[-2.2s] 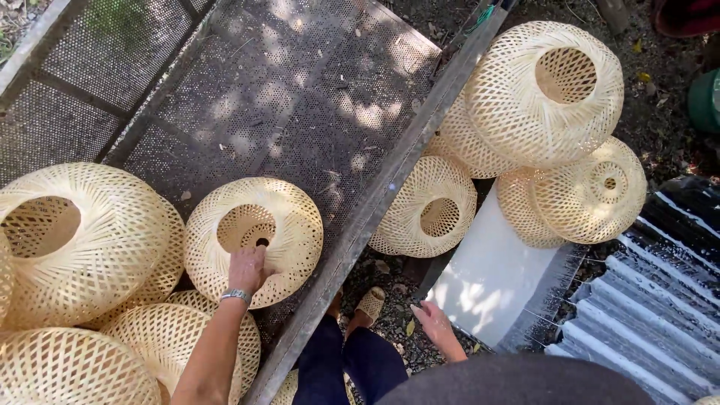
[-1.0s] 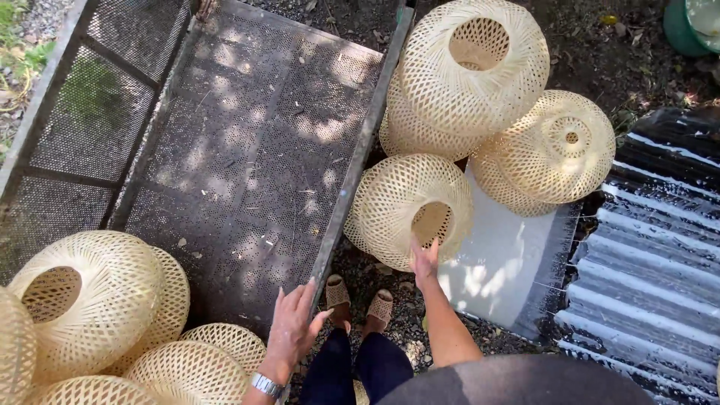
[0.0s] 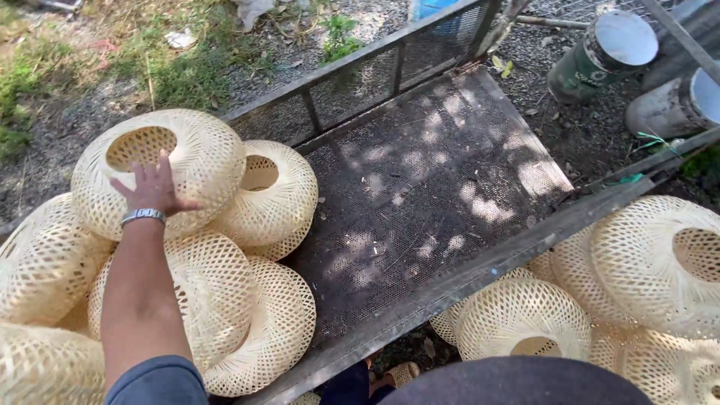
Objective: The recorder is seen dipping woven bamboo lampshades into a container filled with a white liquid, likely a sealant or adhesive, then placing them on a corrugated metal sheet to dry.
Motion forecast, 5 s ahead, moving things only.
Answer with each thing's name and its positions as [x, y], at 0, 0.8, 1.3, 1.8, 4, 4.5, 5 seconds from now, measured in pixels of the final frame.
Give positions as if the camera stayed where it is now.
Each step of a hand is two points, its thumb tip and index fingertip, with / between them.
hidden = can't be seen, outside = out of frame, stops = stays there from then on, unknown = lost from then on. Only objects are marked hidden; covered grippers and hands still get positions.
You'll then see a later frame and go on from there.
woven bamboo lampshade: [158, 172] [332, 181] [547, 327] [533, 335] stops
woven bamboo lampshade: [47, 367] [47, 367] [47, 367] [47, 367] [47, 367] outside [164, 295]
left hand: [206, 207]/[162, 154] [306, 284]/[348, 228] [494, 362]/[569, 380] [513, 376]/[560, 343] [171, 333]/[102, 345] [1, 392]/outside [179, 349]/[101, 318]
right hand: [480, 380]/[488, 373] outside outside outside unknown

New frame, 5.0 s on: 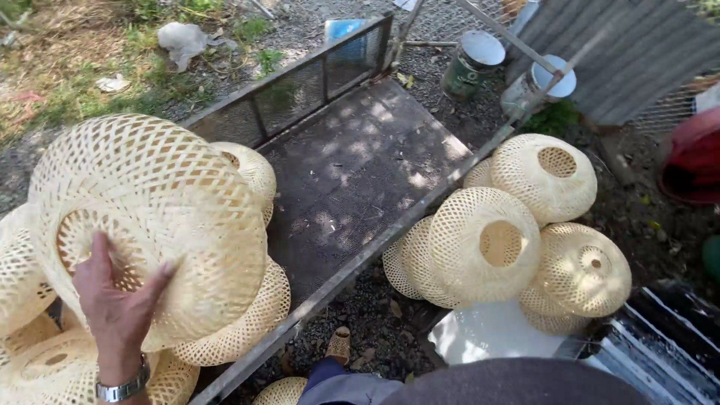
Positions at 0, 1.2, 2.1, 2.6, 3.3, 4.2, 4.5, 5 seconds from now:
woven bamboo lampshade: [148, 231] [537, 355] [485, 349] [470, 340] [501, 343] [492, 334] [478, 345] [484, 353]
left hand: [172, 268]/[97, 241] [517, 335]/[507, 330] [462, 313]/[459, 302] [444, 303]/[446, 294] [482, 316]/[477, 299] [475, 298]/[465, 279] [479, 306]/[459, 291] [470, 311]/[467, 324]

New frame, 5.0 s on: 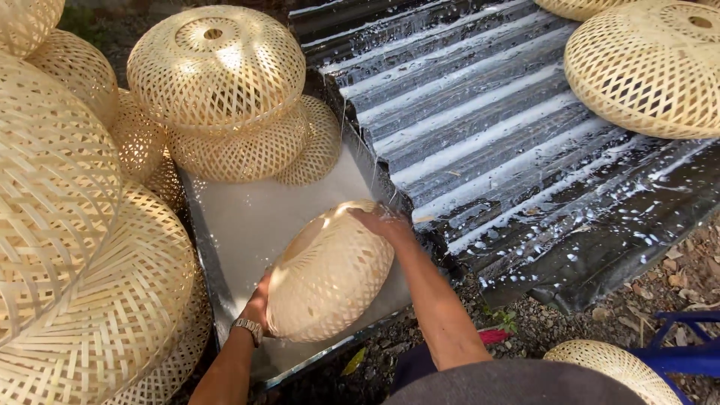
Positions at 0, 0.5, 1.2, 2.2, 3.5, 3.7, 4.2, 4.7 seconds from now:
woven bamboo lampshade: [331, 271] [336, 241] [416, 79] [448, 72] stops
woven bamboo lampshade: [47, 197] [47, 197] [47, 197] outside [304, 269] [319, 288] [325, 275] [328, 286]
left hand: [270, 267]/[295, 275] [268, 282]/[308, 283] [343, 167]/[350, 167] [167, 258]/[155, 244] [205, 301]/[228, 278] [239, 290]/[253, 282] [263, 281]/[248, 280] [268, 290]/[253, 290]
right hand: [350, 211]/[377, 201] [330, 150]/[347, 123] [396, 156]/[376, 135] [9, 160]/[45, 153] [388, 211]/[384, 220] [380, 228]/[378, 227] [358, 277]/[358, 247] [345, 281]/[351, 251]

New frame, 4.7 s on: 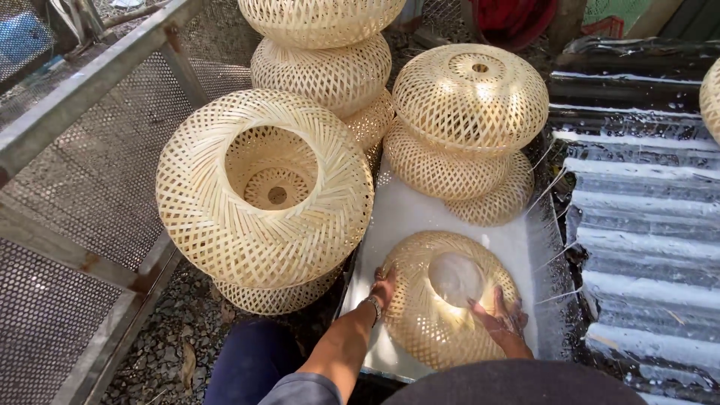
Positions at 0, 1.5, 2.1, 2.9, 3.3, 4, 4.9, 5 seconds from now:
woven bamboo lampshade: [450, 300] [475, 263] [459, 290] [427, 306] [455, 290] [576, 238] outside outside
left hand: [394, 272]/[381, 264] [444, 200]/[414, 209] [409, 260]/[387, 261] [394, 271]/[375, 251] [450, 230]/[419, 215] [467, 205]/[435, 166] [505, 277]/[493, 245] [496, 276]/[483, 246]
right hand: [468, 306]/[486, 288] [534, 285]/[511, 288] [515, 296]/[531, 283] [489, 304]/[488, 315] [495, 293]/[472, 326] [656, 237]/[631, 239] outside outside

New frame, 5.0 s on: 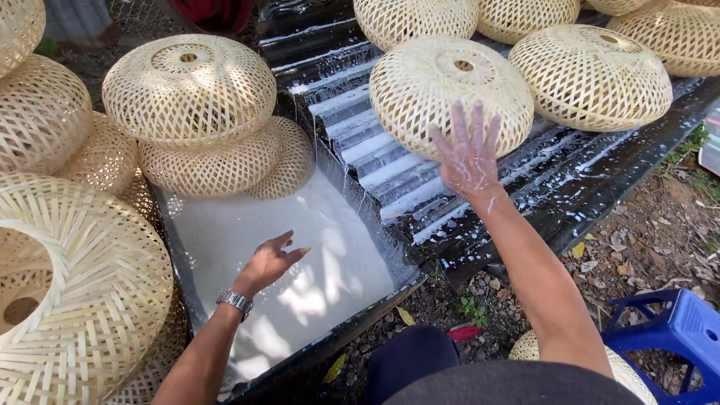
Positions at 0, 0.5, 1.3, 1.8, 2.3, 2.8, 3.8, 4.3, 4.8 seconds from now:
woven bamboo lampshade: [51, 292] [51, 292] outside [146, 299] [293, 289] [289, 281] [295, 252] [282, 284] [291, 302]
woven bamboo lampshade: [451, 97] [458, 115] [467, 116] stops
left hand: [308, 252]/[290, 232] [279, 275]/[273, 259] outside [150, 298]/[67, 282] [253, 290]/[226, 287] [245, 276]/[211, 277] [244, 261]/[207, 250] [237, 284]/[222, 302] [239, 298]/[245, 317]
right hand: [446, 156]/[427, 127] [459, 161]/[422, 147] [130, 290]/[141, 270] [302, 226]/[280, 230] [350, 255]/[352, 252] [339, 246]/[349, 249] [363, 227]/[357, 226] [354, 280]/[350, 273] [347, 260]/[345, 269]

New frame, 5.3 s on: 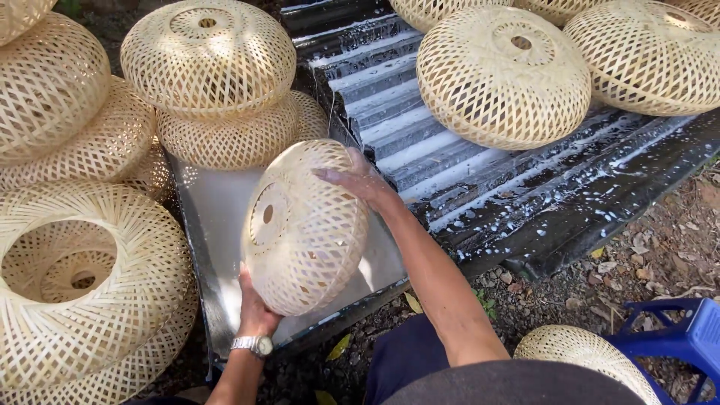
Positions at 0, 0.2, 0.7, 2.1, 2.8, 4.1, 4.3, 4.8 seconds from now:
woven bamboo lampshade: [76, 281] [76, 281] [76, 281] [76, 281] outside [291, 265] [291, 263] [299, 278]
woven bamboo lampshade: [306, 227] [298, 206] outside hidden hidden hidden hidden hidden
left hand: [242, 266]/[274, 257] [233, 264]/[260, 253] [374, 100]/[356, 72] [15, 298]/outside outside [245, 265]/[230, 276] [253, 274]/[245, 268] [247, 288]/[247, 306]
right hand: [319, 177]/[342, 156] [322, 159]/[351, 120] outside [187, 258]/[199, 229] [99, 290]/[135, 243] [342, 242]/[360, 226] [335, 243]/[355, 226] [349, 232]/[353, 237]

